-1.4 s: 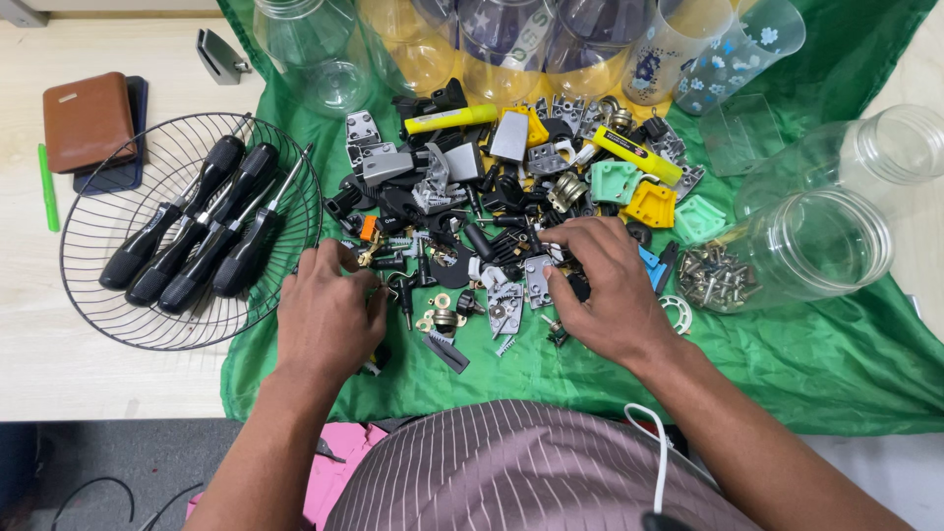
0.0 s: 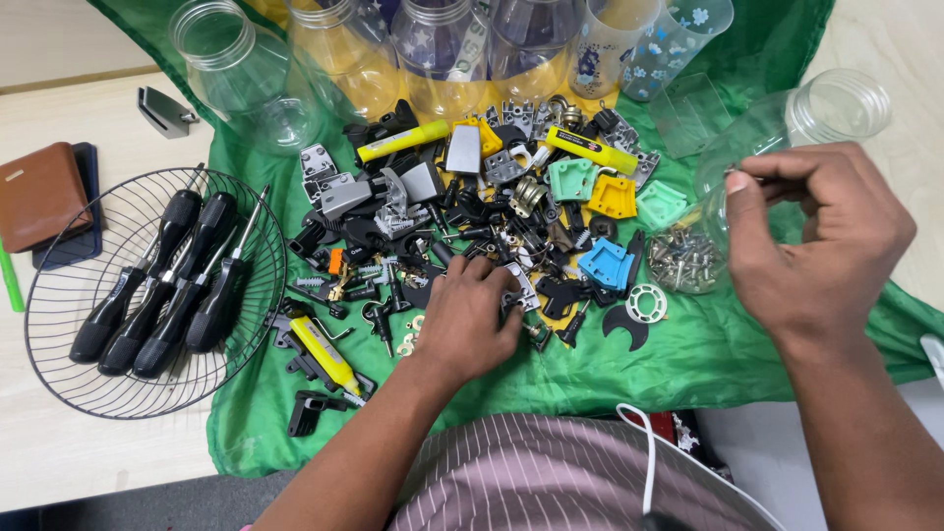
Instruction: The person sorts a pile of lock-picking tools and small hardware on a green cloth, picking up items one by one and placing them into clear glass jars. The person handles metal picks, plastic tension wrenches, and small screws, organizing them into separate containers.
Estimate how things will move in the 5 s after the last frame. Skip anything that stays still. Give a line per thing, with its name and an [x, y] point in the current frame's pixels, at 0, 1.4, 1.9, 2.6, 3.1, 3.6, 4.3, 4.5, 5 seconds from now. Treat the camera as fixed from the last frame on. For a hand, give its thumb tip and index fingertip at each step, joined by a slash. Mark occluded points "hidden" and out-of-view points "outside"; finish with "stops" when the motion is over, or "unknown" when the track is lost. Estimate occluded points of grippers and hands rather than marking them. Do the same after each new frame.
clear jar containing screws: [723, 248] [723, 248] [723, 248] [738, 235] [740, 235] [744, 240] [783, 242] [808, 242] [827, 250]
right hand: [743, 179]/[750, 182] [749, 204]/[745, 213] [745, 205]/[744, 207] [741, 234]/[816, 179] [719, 243]/[791, 186] [736, 238]/[804, 197] [765, 232]/[850, 201] [791, 227]/[878, 207] [816, 232]/[901, 223]

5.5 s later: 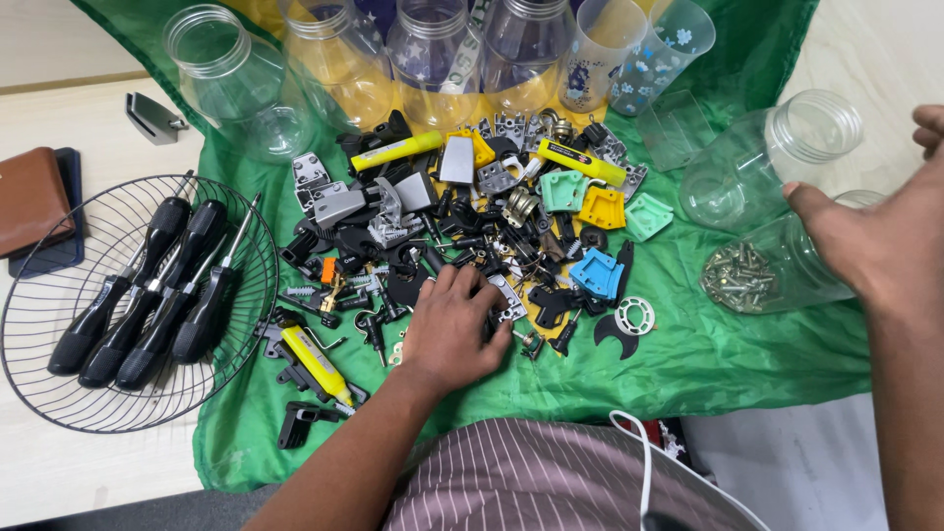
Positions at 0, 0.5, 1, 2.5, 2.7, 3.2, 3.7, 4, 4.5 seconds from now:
clear round jar: [770, 159] [756, 166] [654, 135] [413, 248] [413, 257] [415, 259] [412, 265] [413, 266] [422, 257]
grey hinge with smooth cover: [456, 159] [456, 159] [456, 159] [456, 159] [456, 159] [456, 159] [453, 169] [460, 167] [518, 105]
left hand: [506, 329]/[495, 305] [502, 329]/[491, 307] [497, 327]/[489, 282] [449, 308]/[360, 236] [446, 311]/[361, 238] [445, 316]/[366, 240] [446, 325]/[381, 241] [445, 327]/[381, 242] [455, 313]/[386, 239]
right hand: [806, 194]/[913, 133] [749, 164]/[842, 102] [651, 155]/[742, 68] [599, 253]/[611, 227] [603, 234]/[620, 205] [542, 203]/[553, 167] [457, 204]/[457, 154] [463, 191]/[467, 148] [539, 125]/[540, 81]

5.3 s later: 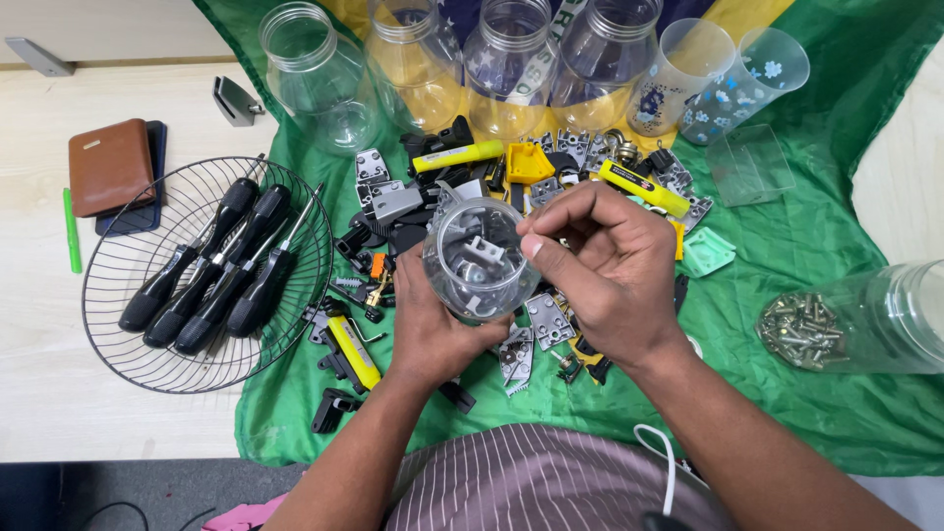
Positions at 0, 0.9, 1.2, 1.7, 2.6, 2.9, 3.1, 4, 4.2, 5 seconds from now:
grey hinge with smooth cover: [397, 202] [397, 202] [397, 202] [397, 202] [401, 207] [405, 195] [407, 187] [467, 204] hidden hidden
left hand: [504, 320]/[447, 239] [507, 323]/[441, 242] [508, 324]/[440, 242] [507, 322]/[440, 241] [406, 247]/[401, 195] [408, 216]/[406, 187] [409, 198]/[395, 167] [452, 229]/[448, 206] [415, 209]/[412, 194] [371, 212]/[372, 207]
right hand: [535, 242]/[544, 231] [562, 231]/[554, 210] [561, 202]/[557, 194] [577, 169]/[577, 157] [501, 239]/[501, 188] [513, 235]/[508, 186] [511, 250]/[512, 183] [479, 300]/[504, 194] stops

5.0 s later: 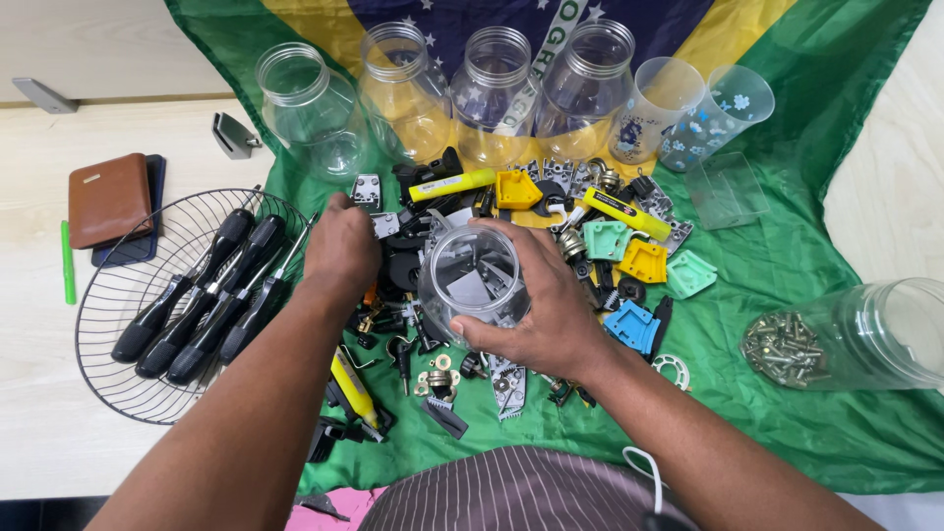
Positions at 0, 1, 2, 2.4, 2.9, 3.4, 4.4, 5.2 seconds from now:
grey hinge with holes: [383, 224] hidden [453, 268] hidden hidden hidden hidden hidden
grey hinge with holes and smooth cover: [366, 192] [366, 192] [366, 192] [375, 202] [383, 213] [390, 218] [421, 240] hidden
left hand: [361, 239]/[362, 234] [382, 228]/[339, 216] [463, 282]/[457, 228] [402, 215]/[391, 186] [384, 237]/[371, 207] [400, 225]/[361, 210] [433, 260]/[418, 191] [501, 342]/[444, 240]
right hand: [460, 328]/[479, 224] [462, 331]/[481, 226] [457, 332]/[482, 223] [460, 328]/[481, 223] [462, 326]/[483, 221] [462, 328]/[485, 222] [463, 331]/[482, 226] [472, 344]/[467, 237]

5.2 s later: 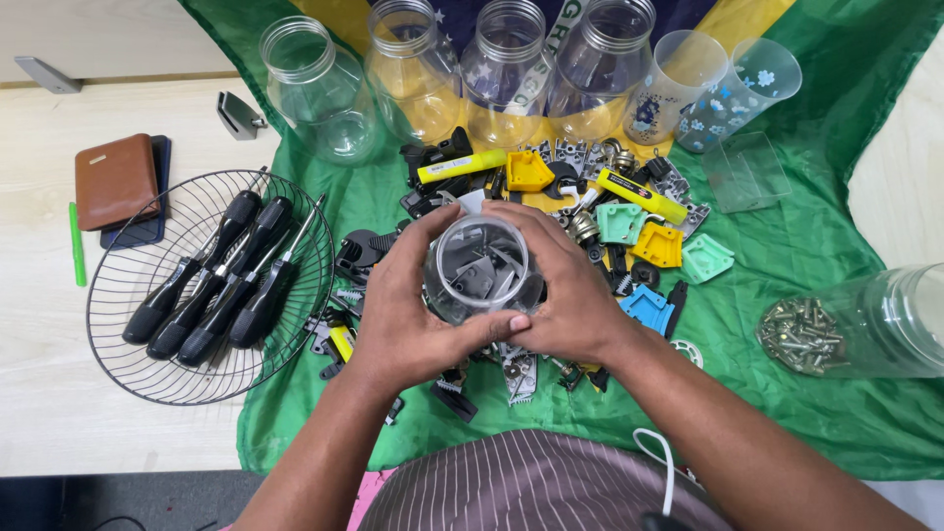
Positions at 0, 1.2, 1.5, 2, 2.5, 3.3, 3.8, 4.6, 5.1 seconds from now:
clear round jar: [482, 270] [478, 289] [480, 288] [482, 285] [486, 284] [483, 261] [484, 257] [484, 271] [491, 277]
grey perforated hinge bracket: hidden [475, 224] [509, 213] [583, 202] [580, 205] [474, 262] [475, 263] [479, 274] [490, 277]
left hand: [519, 320]/[462, 215] [504, 326]/[460, 242] [506, 324]/[461, 241] [511, 324]/[463, 238] [516, 322]/[469, 238] [513, 300]/[471, 220] [521, 299]/[467, 213] [425, 251]/[462, 186] [474, 236]/[506, 185]
right hand: [488, 322]/[485, 212] [477, 228]/[465, 216] [508, 214]/[517, 190] [592, 204]/[584, 201] [604, 204]/[593, 185] [489, 263]/[501, 229] [475, 314]/[491, 204] [489, 317]/[495, 215] [494, 328]/[499, 223]

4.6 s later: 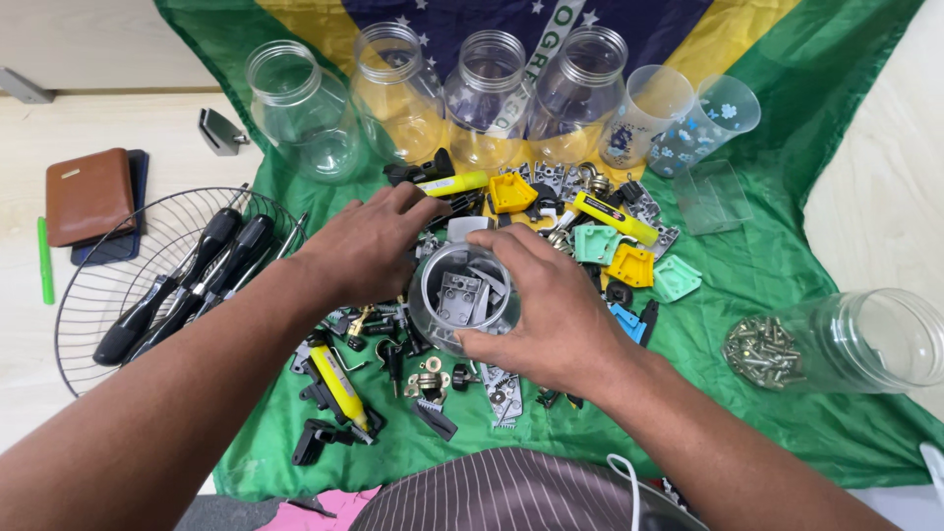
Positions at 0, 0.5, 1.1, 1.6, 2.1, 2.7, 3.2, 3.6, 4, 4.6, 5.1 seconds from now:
grey hinge with wide cover: [468, 229] [468, 229] [435, 185] [400, 138] [337, 201] [415, 270] [447, 286] [460, 292] stops
left hand: [404, 272]/[442, 209] [453, 256]/[485, 206] [463, 249]/[468, 223] [422, 141]/[392, 120] [359, 198]/[332, 177] [450, 299]/[411, 233] [462, 325]/[454, 259] [482, 370]/[437, 236] [489, 348]/[439, 233] stops
right hand: [468, 341]/[474, 240] [473, 352]/[478, 249] [477, 351]/[485, 249] [474, 351]/[484, 247] [466, 353]/[478, 251] [465, 348]/[475, 246] [468, 351]/[474, 244] [465, 339]/[486, 240] [451, 331]/[484, 224] [664, 232]/[668, 203] [654, 244]/[665, 209]

